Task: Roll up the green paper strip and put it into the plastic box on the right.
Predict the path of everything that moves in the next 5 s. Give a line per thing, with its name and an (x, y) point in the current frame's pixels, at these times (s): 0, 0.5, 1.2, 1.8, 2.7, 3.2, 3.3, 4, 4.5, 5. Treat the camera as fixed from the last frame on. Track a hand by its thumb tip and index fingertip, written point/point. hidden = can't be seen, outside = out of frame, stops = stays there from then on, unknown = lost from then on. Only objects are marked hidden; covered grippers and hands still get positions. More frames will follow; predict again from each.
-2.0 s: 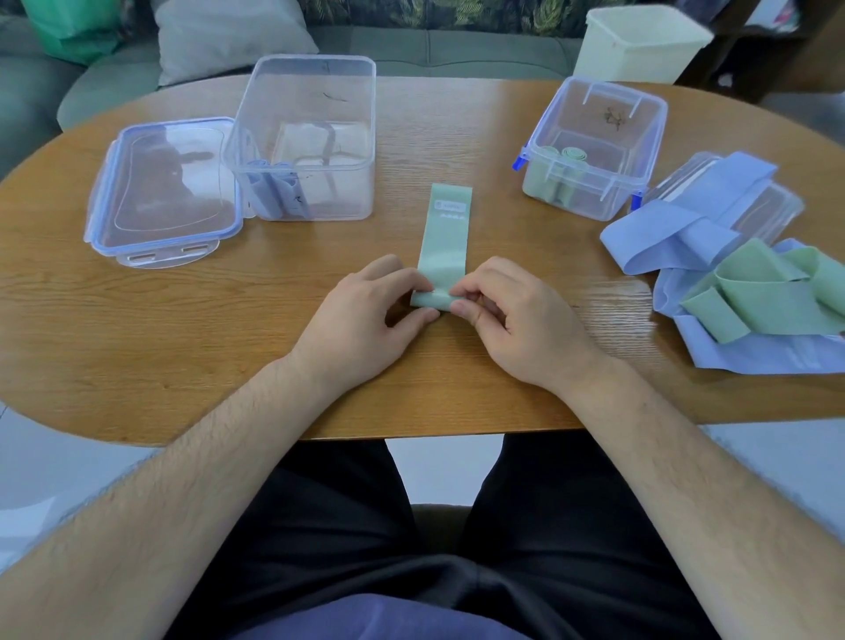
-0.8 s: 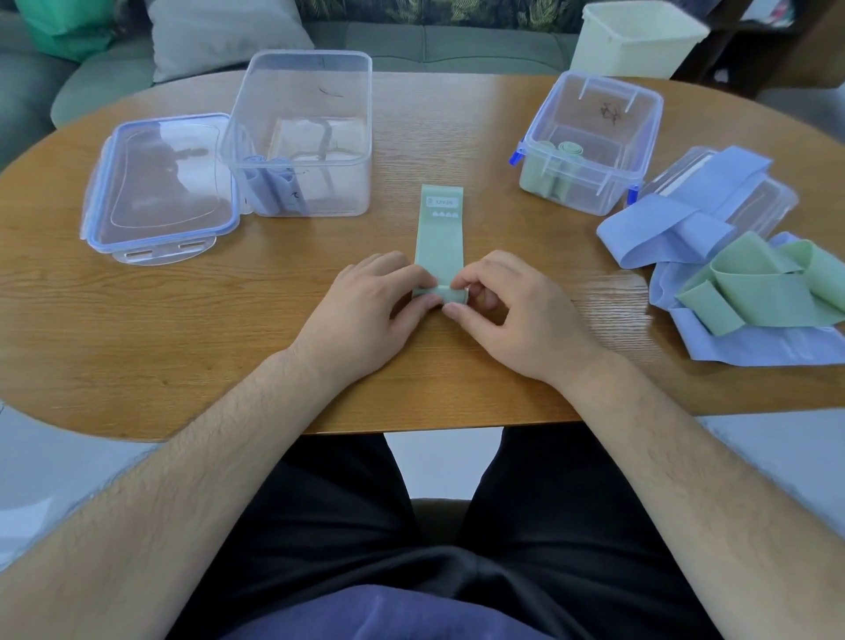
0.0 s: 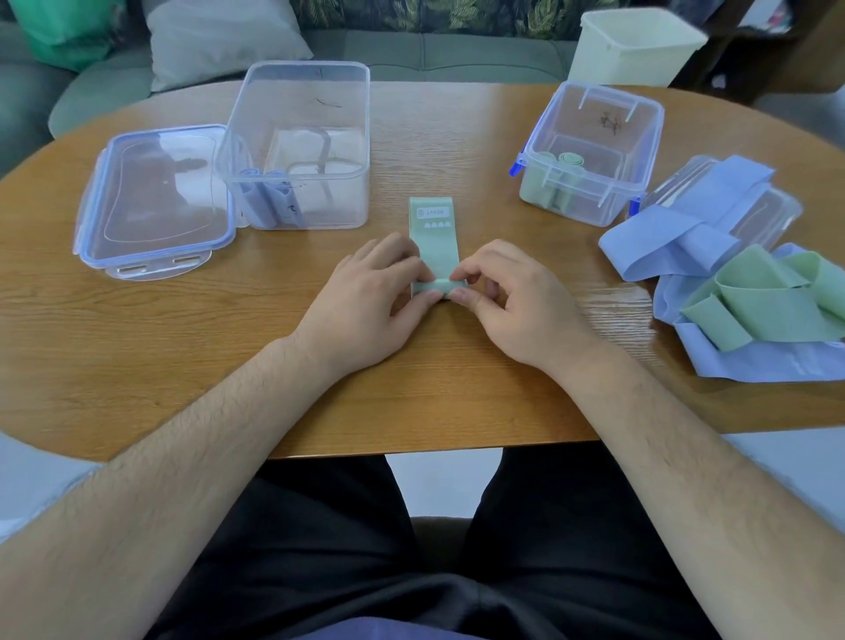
green paper strip: (434, 247) (432, 242) (432, 237) (438, 225) (464, 234) (450, 306) (451, 313) (452, 321) (445, 299) (440, 296)
left hand: (437, 291)/(425, 282) (430, 277)/(429, 267) (432, 266)/(421, 255) (432, 239)/(421, 238) (454, 257)/(437, 243) (469, 311)/(462, 286) (472, 319)/(459, 291) (480, 326)/(467, 291) (469, 312)/(458, 283) (460, 305)/(454, 266)
right hand: (453, 289)/(452, 279) (450, 285)/(450, 271) (451, 247)/(446, 242) (452, 235)/(447, 217) (448, 228)/(458, 236) (452, 285)/(441, 287) (454, 293)/(437, 294) (448, 307)/(437, 293) (457, 295)/(433, 284) (449, 290)/(429, 283)

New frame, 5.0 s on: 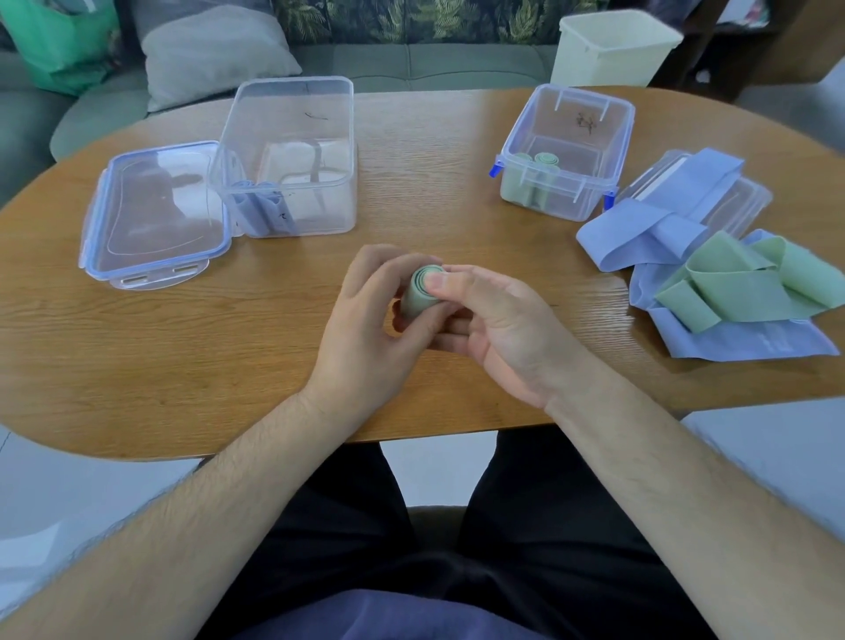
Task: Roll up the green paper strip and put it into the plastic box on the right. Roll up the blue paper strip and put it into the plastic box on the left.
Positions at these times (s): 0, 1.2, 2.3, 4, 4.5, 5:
green paper strip: (421, 290) (419, 276) (442, 272) (563, 177) (562, 180) (570, 179)
left hand: (440, 298)/(433, 262) (437, 274)/(423, 278) (447, 297)/(431, 268) (555, 196)/(548, 165) (555, 195)/(552, 163) (558, 198)/(553, 156)
right hand: (427, 283)/(411, 280) (448, 271)/(421, 278) (461, 276)/(457, 229) (569, 169)/(574, 173) (562, 162)/(569, 172) (575, 143)/(576, 160)

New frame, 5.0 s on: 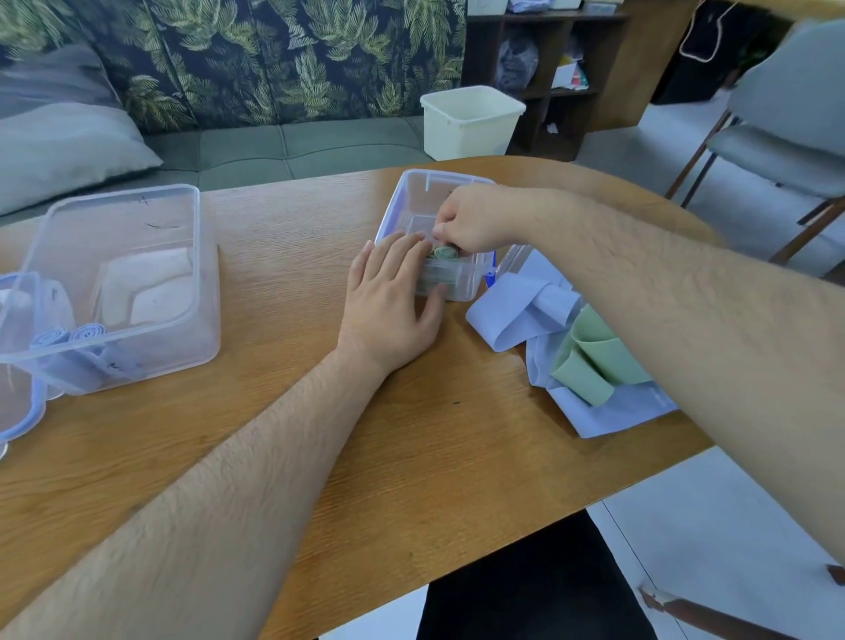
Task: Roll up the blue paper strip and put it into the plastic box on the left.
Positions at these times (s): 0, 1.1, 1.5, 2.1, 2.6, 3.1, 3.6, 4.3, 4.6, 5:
blue paper strip: (522, 310) (544, 310) (550, 296) (341, 327) (319, 456) (330, 466) (314, 437) (242, 368) (203, 322) (247, 483)
left hand: (437, 286)/(424, 244) (512, 315)/(515, 301) (524, 282)/(513, 270) (307, 309)/(287, 283) (278, 388)/(273, 408) (352, 429)/(338, 401) (307, 354)/(274, 349) (189, 252)/(195, 272) (108, 113)/(123, 162) outside/(97, 69)
right hand: (442, 229)/(448, 241) (557, 315)/(562, 309) (566, 273)/(570, 275) (352, 294)/(352, 286) (344, 351)/(346, 340) (356, 372)/(357, 369) (331, 349)/(338, 361) (267, 243)/(267, 243) (215, 130)/(225, 139) (184, 30)/(233, 95)

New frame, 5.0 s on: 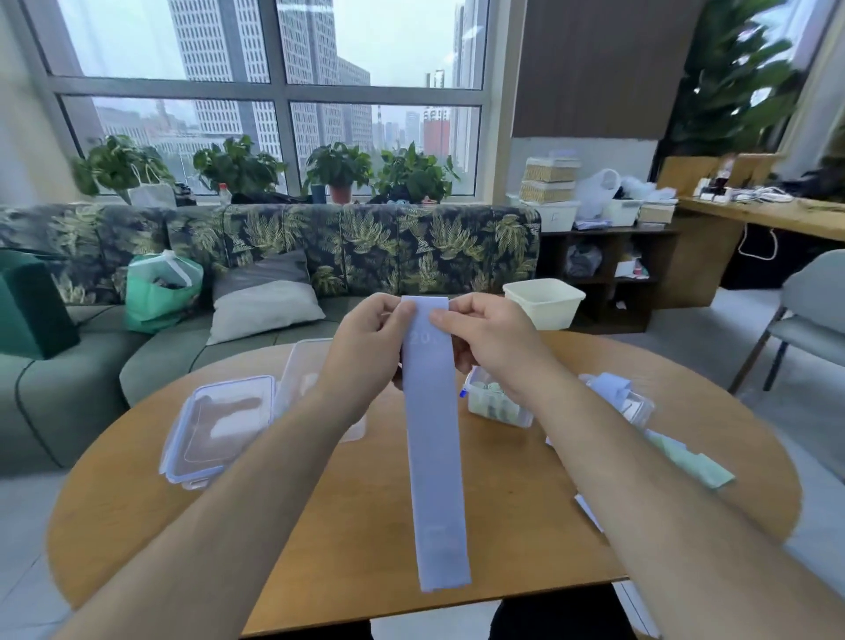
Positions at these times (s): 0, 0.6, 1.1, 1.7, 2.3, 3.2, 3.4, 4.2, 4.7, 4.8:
blue paper strip: (434, 442) (428, 513) (426, 522) (423, 507) (423, 502) (421, 493) (421, 492) (420, 492) (419, 487) (416, 485)
left hand: (409, 299)/(412, 322) (404, 423)/(405, 419) (401, 436)/(396, 419) (393, 439)/(396, 419) (388, 446)/(394, 435) (387, 469)/(398, 451) (388, 479)/(401, 463) (399, 519)/(405, 491) (401, 543)/(405, 510) (402, 535)/(403, 503)
right hand: (435, 314)/(440, 327) (428, 419)/(433, 421) (438, 427)/(434, 406) (445, 437)/(434, 416) (446, 447)/(441, 424) (448, 461)/(436, 440) (455, 466)/(442, 447) (450, 515)/(440, 488) (444, 539)/(431, 508) (441, 535)/(430, 507)

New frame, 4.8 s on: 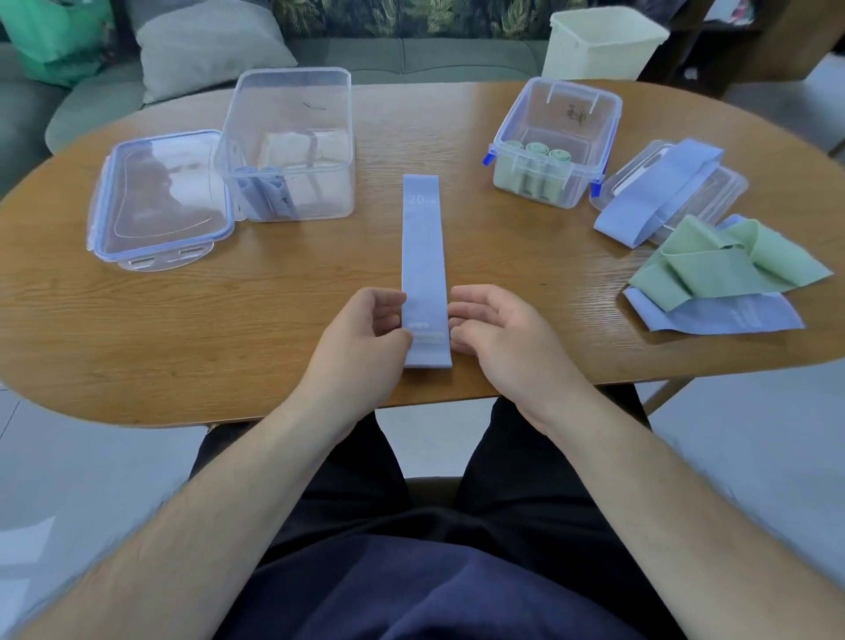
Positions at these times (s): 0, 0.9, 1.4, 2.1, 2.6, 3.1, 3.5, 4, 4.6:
left hand: (403, 327)/(406, 292) (401, 349)/(415, 334) (419, 374)/(418, 367) (414, 352)/(416, 353) (416, 361)/(414, 357) (412, 337)/(412, 343) (414, 341)/(412, 335) (408, 329)/(410, 328) (413, 341)/(408, 345)
right hand: (455, 329)/(442, 297) (450, 333)/(436, 328) (440, 372)/(439, 372) (445, 350)/(439, 355) (444, 358)/(435, 358) (445, 342)/(435, 345) (450, 346)/(439, 336) (455, 324)/(442, 318) (450, 344)/(445, 344)

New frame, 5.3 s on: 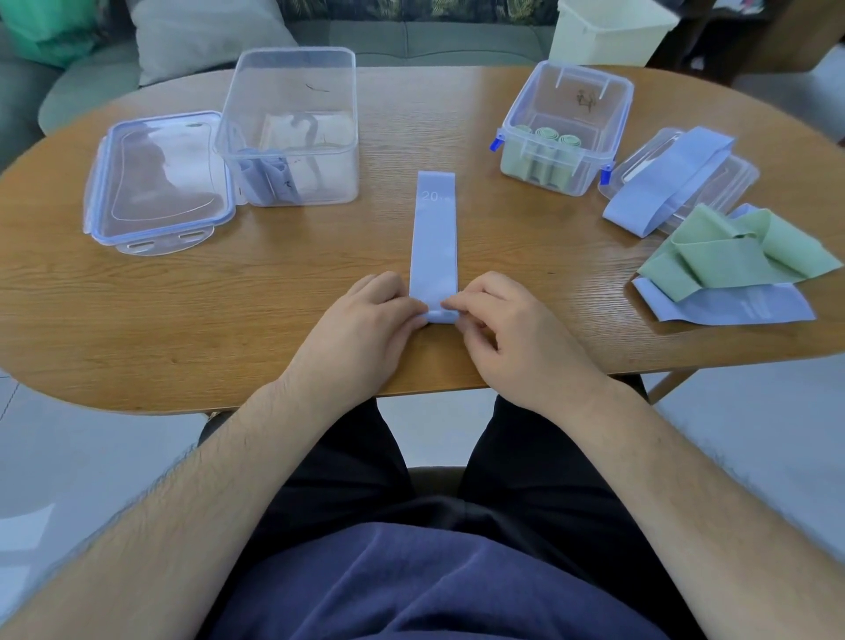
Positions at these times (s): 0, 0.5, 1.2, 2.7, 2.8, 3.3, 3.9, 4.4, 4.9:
blue paper strip: (434, 248) (436, 248) (436, 243) (436, 225) (436, 223) (439, 217) (440, 209) (438, 203) (438, 200)
left hand: (420, 314)/(421, 309) (420, 311)/(426, 303) (420, 302)/(420, 299) (427, 267)/(422, 267) (425, 263)/(424, 260) (427, 256)/(429, 246) (431, 236)/(431, 219) (431, 225)/(426, 219) (431, 212)/(429, 204)
right hand: (466, 318)/(447, 307) (458, 323)/(449, 317) (456, 307)/(449, 303) (462, 280)/(447, 265) (461, 274)/(449, 264) (459, 265)/(450, 251) (459, 245)/(452, 231) (456, 236)/(457, 220) (456, 227)/(453, 208)

